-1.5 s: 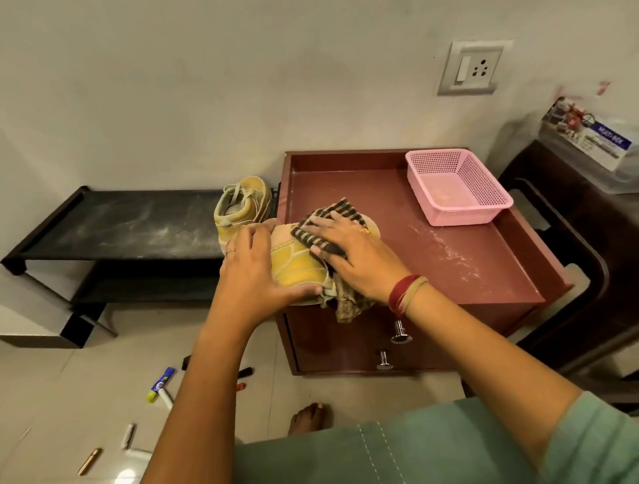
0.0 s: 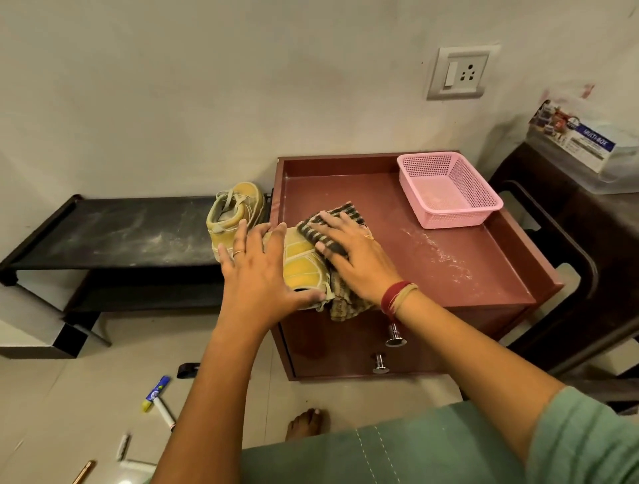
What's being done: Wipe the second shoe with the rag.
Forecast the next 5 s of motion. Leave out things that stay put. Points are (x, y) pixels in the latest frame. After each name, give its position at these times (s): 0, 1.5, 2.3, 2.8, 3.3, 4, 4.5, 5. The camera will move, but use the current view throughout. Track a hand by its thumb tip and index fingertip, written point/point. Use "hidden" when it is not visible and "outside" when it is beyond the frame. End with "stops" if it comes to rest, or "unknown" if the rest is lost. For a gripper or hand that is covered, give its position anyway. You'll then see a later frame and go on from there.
yellow sneaker: (303, 264) (302, 261) (304, 257) (306, 256) (312, 253) stops
striped rag: (339, 254) (345, 255) (363, 265) (355, 258) (392, 255) (382, 263) (367, 270) (381, 274)
left hand: (327, 287)/(282, 218) (326, 285)/(282, 217) (325, 283)/(281, 216) (324, 283)/(282, 216) (324, 281)/(279, 218) (316, 283)/(281, 217) (313, 289)/(271, 222) (313, 289)/(271, 221)
right hand: (318, 240)/(311, 218) (326, 237)/(321, 216) (350, 225)/(352, 211) (342, 219)/(347, 209) (409, 207)/(401, 212) (389, 217)/(379, 226) (361, 224)/(357, 215) (380, 230)/(381, 229)

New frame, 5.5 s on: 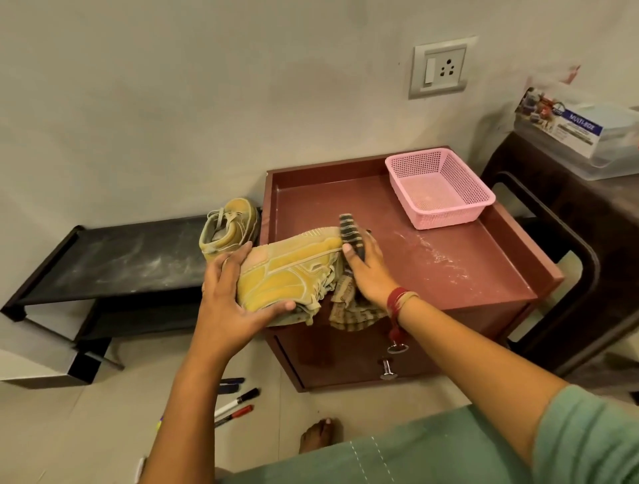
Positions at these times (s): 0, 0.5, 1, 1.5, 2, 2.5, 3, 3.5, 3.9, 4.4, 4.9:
yellow sneaker: (295, 272) (293, 272) (284, 277) (283, 278) (283, 267) (297, 262) (326, 237) (334, 230) (344, 213) (324, 223) (355, 232)
striped rag: (350, 277) (359, 279) (305, 261) (332, 267) (307, 260) (359, 268) (359, 254) (397, 237) (392, 254) (365, 273) (391, 225)
left hand: (294, 306)/(253, 242) (294, 307)/(252, 241) (298, 304)/(211, 232) (294, 312)/(232, 240) (298, 298)/(229, 228) (313, 293)/(250, 223) (348, 277)/(317, 181) (302, 236)/(334, 163) (310, 199)/(311, 161) (340, 191)/(301, 204) (403, 240)/(351, 160)
right hand: (345, 241)/(354, 221) (337, 250)/(340, 225) (282, 243)/(280, 215) (310, 256)/(314, 223) (259, 266)/(248, 236) (356, 244)/(358, 244) (347, 233)/(346, 199) (403, 194)/(394, 184) (393, 209)/(380, 200) (367, 223)/(357, 215) (382, 202)/(364, 185)

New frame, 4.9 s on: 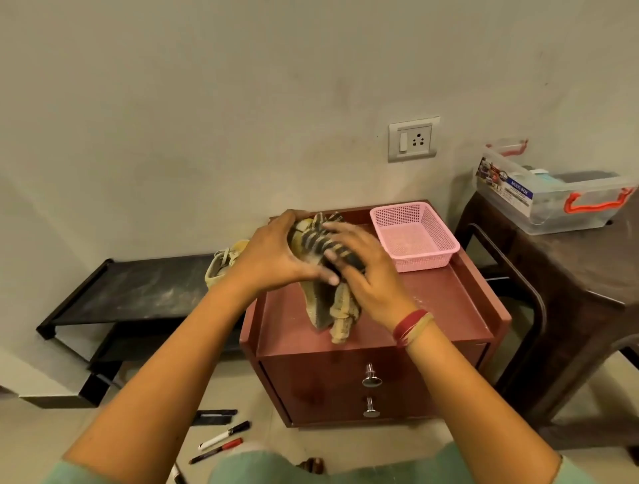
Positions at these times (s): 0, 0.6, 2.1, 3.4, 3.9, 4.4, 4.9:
yellow sneaker: (313, 271) (317, 275) (258, 292) (274, 292) (276, 293) (268, 298) (268, 302)
striped rag: (336, 267) (343, 264) (296, 318) (298, 310) (296, 309) (297, 307) (311, 309)
left hand: (342, 278)/(316, 217) (347, 263)/(318, 210) (273, 297)/(237, 250) (286, 315)/(250, 271) (281, 317)/(248, 273) (278, 320)/(243, 276) (276, 319)/(239, 276)
right hand: (326, 251)/(319, 236) (341, 242)/(331, 229) (276, 284)/(274, 270) (294, 317)/(274, 293) (288, 322)/(267, 302) (280, 310)/(273, 292) (297, 290)/(296, 274)

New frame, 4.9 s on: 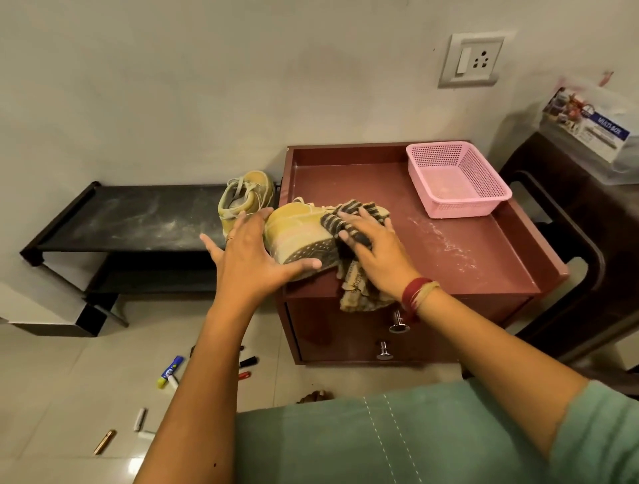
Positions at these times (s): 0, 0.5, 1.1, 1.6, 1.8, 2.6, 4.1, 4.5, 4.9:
yellow sneaker: (310, 239) (308, 240) (310, 241) (312, 238) (316, 238) (317, 236) (319, 235) stops
striped rag: (356, 250) (345, 249) (368, 248) (379, 251) (397, 246) (388, 252) (386, 248) (387, 253) (390, 265)
left hand: (323, 258)/(272, 206) (313, 263)/(268, 210) (312, 251)/(265, 211) (314, 253)/(267, 208) (307, 262)/(268, 206) (318, 248)/(270, 204) (317, 257)/(277, 205) (302, 268)/(280, 193) (313, 267)/(281, 200)
right hand: (343, 227)/(339, 209) (341, 243)/(324, 216) (361, 241)/(344, 211) (368, 228)/(362, 208) (386, 204)/(382, 198) (376, 230)/(369, 209) (374, 220)/(366, 208) (389, 213)/(379, 214) (385, 233)/(385, 213)

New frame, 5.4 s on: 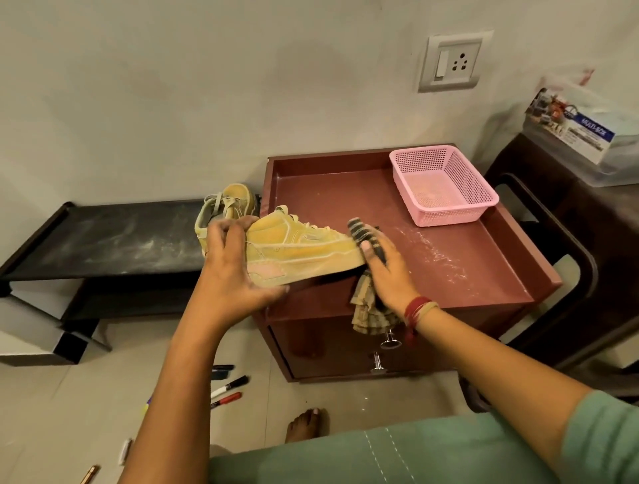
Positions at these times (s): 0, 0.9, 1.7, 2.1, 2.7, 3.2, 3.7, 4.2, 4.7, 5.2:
yellow sneaker: (298, 251) (266, 251) (256, 250) (273, 253) (266, 252) (276, 253) (296, 259) (274, 242) (271, 253) (266, 253)
striped rag: (368, 277) (329, 242) (277, 259) (347, 260) (330, 258) (361, 276) (365, 266) (383, 244) (355, 259) (347, 255)
left hand: (290, 288)/(257, 217) (268, 278)/(211, 202) (281, 272)/(209, 191) (276, 279)/(225, 199) (262, 269)/(232, 206) (261, 276)/(242, 221) (328, 280)/(274, 219) (291, 267)/(247, 211) (280, 271)/(259, 223) (269, 278)/(276, 225)
right hand: (361, 242)/(355, 227) (330, 214)/(328, 191) (266, 248)/(249, 211) (334, 235)/(340, 215) (322, 267)/(317, 235) (357, 244)/(352, 235) (352, 253)/(345, 230) (385, 214)/(380, 197) (351, 233)/(341, 220) (350, 250)/(334, 219)

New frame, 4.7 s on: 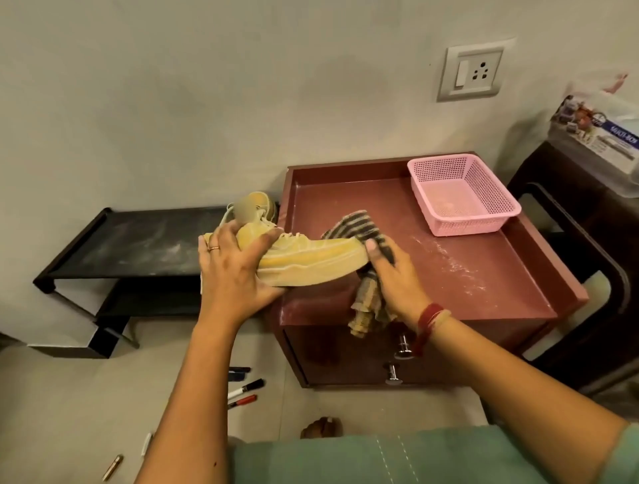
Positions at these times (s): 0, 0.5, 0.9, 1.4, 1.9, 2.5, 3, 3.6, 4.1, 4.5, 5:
yellow sneaker: (287, 259) (281, 259) (279, 260) (280, 259) (278, 258) (278, 256) (280, 258) (281, 258) (286, 255) (285, 253) (290, 247)
striped rag: (367, 267) (360, 263) (337, 257) (344, 253) (360, 257) (368, 256) (355, 259) (352, 257) (354, 248) (362, 268) (367, 274)
left hand: (294, 278)/(276, 231) (284, 284)/(292, 233) (285, 279)/(280, 239) (287, 275)/(281, 240) (289, 275)/(283, 241) (284, 275)/(280, 238) (284, 280)/(284, 241) (283, 281)/(283, 243) (298, 283)/(295, 244) (312, 275)/(315, 238) (315, 277)/(321, 226)
right hand: (364, 241)/(354, 229) (362, 259)/(347, 228) (346, 289)/(312, 258) (348, 270)/(321, 242) (360, 242)/(351, 217) (366, 235)/(358, 211) (351, 248)/(341, 220) (344, 262)/(329, 233) (348, 262)/(333, 230) (345, 262)/(340, 242) (345, 266)/(344, 237)

